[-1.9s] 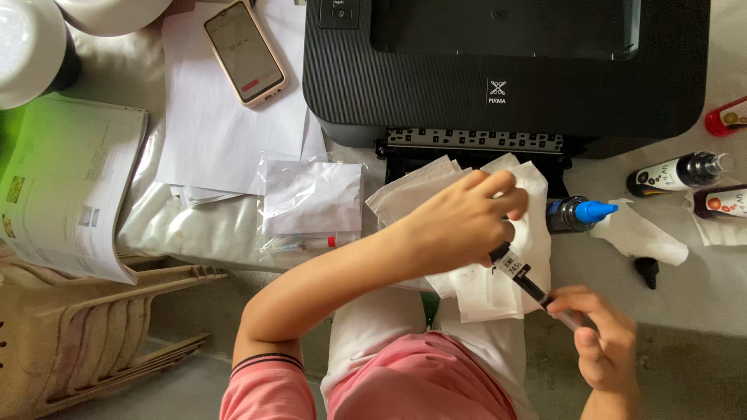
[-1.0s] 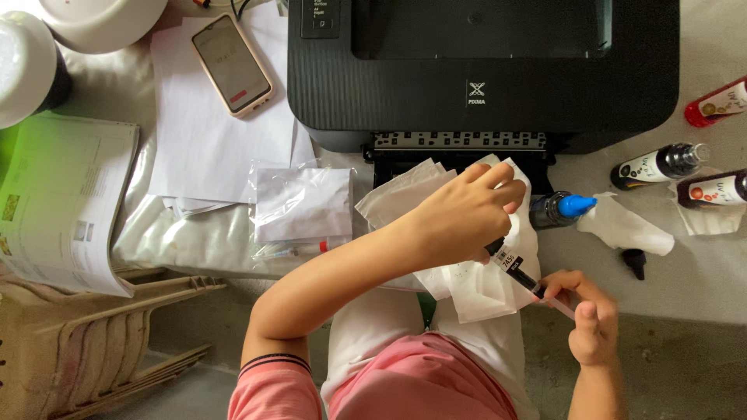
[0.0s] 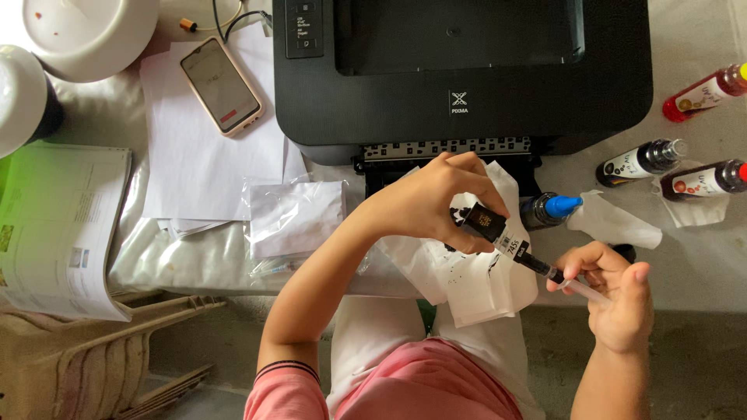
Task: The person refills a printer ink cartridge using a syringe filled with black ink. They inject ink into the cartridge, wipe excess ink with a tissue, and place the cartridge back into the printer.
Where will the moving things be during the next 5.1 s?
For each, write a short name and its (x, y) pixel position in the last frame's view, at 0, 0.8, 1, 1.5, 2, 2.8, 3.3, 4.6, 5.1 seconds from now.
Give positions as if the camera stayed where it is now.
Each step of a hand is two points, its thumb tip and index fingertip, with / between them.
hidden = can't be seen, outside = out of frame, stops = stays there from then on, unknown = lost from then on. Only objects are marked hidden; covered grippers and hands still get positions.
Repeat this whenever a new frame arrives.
right hand: (652, 270)/(573, 276) (650, 263)/(567, 274) (650, 264)/(567, 275) (638, 288)/(568, 281) (652, 269)/(567, 277) (647, 265)/(567, 276) (645, 264)/(567, 275) (641, 262)/(568, 274) (636, 260)/(569, 276)

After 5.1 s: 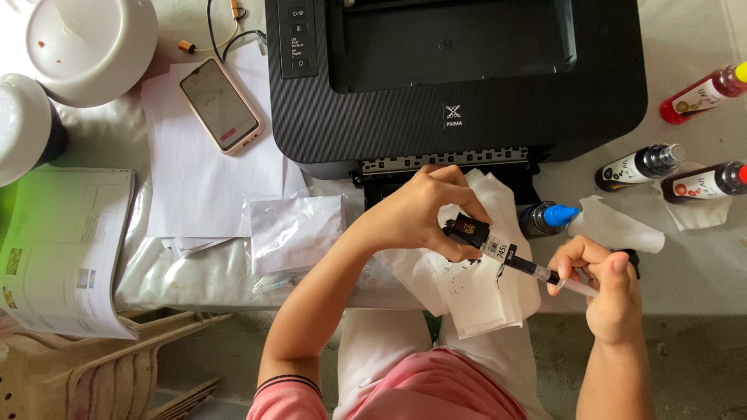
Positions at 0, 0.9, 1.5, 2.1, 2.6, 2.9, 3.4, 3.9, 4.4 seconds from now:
ink syringe with needle: (551, 276) (550, 276) (551, 277) (551, 277) (551, 274) (560, 269) (595, 258) (611, 262) (597, 263)
left hand: (468, 259)/(483, 225) (469, 260)/(483, 225) (468, 261)/(482, 225) (469, 261)/(483, 225) (472, 260)/(482, 224) (473, 261)/(475, 223) (477, 255)/(473, 224) stops
right hand: (628, 259)/(565, 276) (625, 258)/(566, 277) (623, 258)/(567, 279) (621, 256)/(567, 279) (621, 252)/(569, 278) (642, 238)/(583, 273) (664, 230)/(623, 270) (670, 235)/(637, 273) (667, 235)/(629, 279)

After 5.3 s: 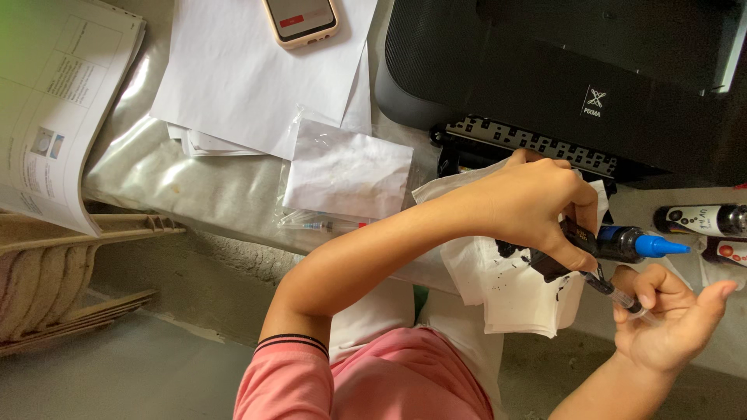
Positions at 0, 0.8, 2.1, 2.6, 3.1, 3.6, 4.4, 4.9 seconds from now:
ink syringe with needle: (624, 300) (626, 301) (627, 300) (627, 298) (629, 304) (647, 286) (625, 287) (615, 289)
left hand: (583, 275)/(577, 233) (585, 275)/(579, 235) (590, 278)/(581, 238) (581, 271)/(571, 237) (586, 273)/(565, 240) (591, 259)/(564, 231) (569, 268)/(569, 232) (568, 268)/(564, 235)
right hand: (738, 292)/(643, 316) (736, 292)/(644, 316) (734, 297)/(644, 317) (736, 291)/(645, 316) (714, 288)/(655, 319) (712, 303)/(663, 293) (683, 303)/(641, 294) (672, 304)/(631, 292)

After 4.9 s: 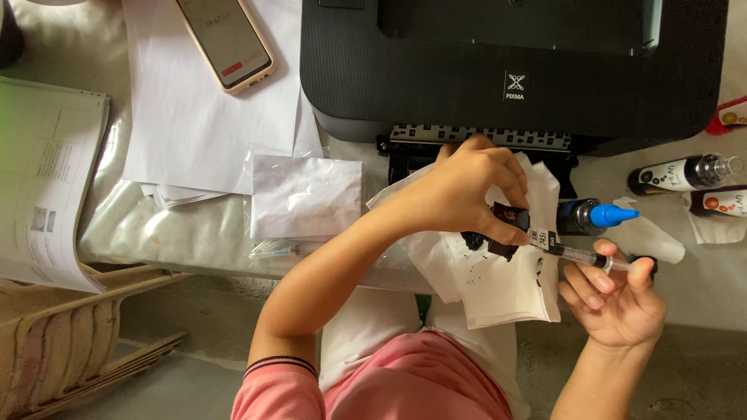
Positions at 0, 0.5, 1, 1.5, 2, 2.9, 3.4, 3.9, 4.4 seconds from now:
ink syringe with needle: (592, 259) (590, 258) (588, 259) (584, 261) (580, 260) (571, 266) (562, 268) (556, 263) (548, 267)
left hand: (519, 248)/(514, 216) (517, 248)/(510, 217) (517, 247)/(512, 216) (515, 249)/(511, 218) (514, 249)/(511, 216) (508, 247)/(512, 212) (503, 249)/(514, 214) stops
right hand: (651, 265)/(608, 259) (647, 264)/(605, 260) (642, 265)/(606, 261) (638, 265)/(604, 262) (635, 267)/(602, 261) (620, 282)/(591, 273) (613, 287)/(584, 274) (555, 277)/(565, 257) (541, 274)/(548, 260)

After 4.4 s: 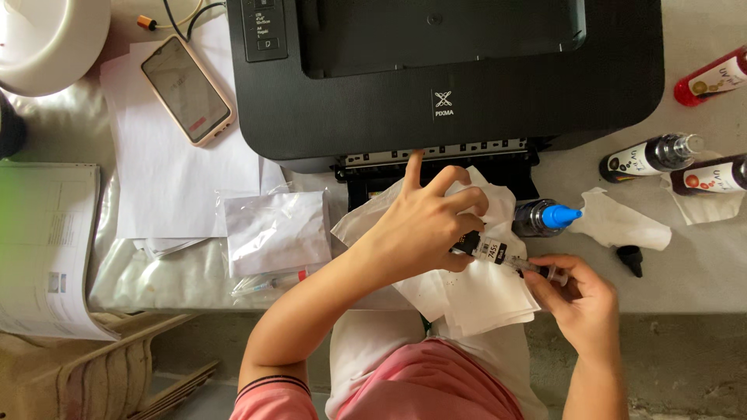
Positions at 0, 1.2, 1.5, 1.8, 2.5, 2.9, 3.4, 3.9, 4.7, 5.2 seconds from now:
ink syringe with needle: (537, 270) (543, 297) (569, 306) (577, 324) (532, 295) (537, 289) (619, 303) (651, 248) (654, 230) (654, 230)
right hand: (531, 277)/(536, 262) (546, 305)/(555, 291) (571, 317)/(579, 298) (594, 342)/(610, 334) (537, 306)/(544, 289) (545, 303)/(548, 290) (640, 320)/(642, 301) (657, 254)/(671, 244) (490, 278)/(503, 267) (475, 275)/(487, 253)

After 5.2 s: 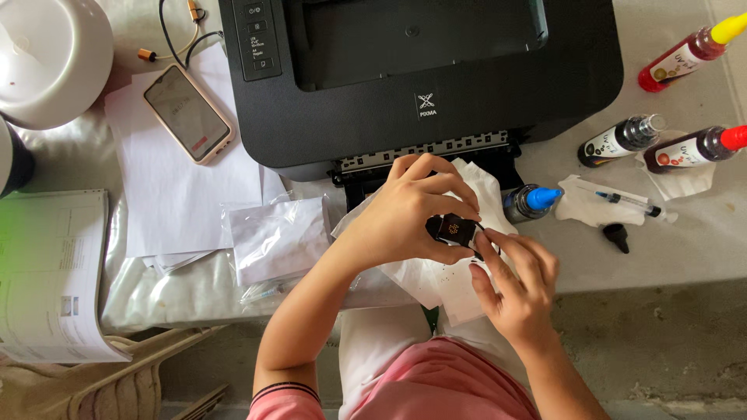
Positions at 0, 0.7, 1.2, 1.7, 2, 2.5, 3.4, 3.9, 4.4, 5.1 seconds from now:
black ink cartridge: (455, 230) (461, 236) (472, 243) (527, 252) (513, 252) (477, 262) (525, 270) (552, 265) (561, 260) (552, 259)
left hand: (460, 255)/(469, 224) (470, 263)/(477, 230) (476, 265)/(489, 233) (442, 326)/(425, 335) (456, 307)/(465, 327) (450, 310)/(456, 310) (450, 311)/(453, 318) (448, 318)/(444, 326) (453, 329)/(412, 302) (448, 311)/(449, 301)
right hand: (471, 262)/(480, 239) (458, 288)/(488, 243) (480, 264)/(502, 251) (539, 275)/(556, 262) (518, 271)/(543, 257) (485, 280)/(498, 253) (536, 284)/(538, 244) (569, 283)/(564, 248) (568, 285)/(587, 252) (565, 273)/(552, 254)

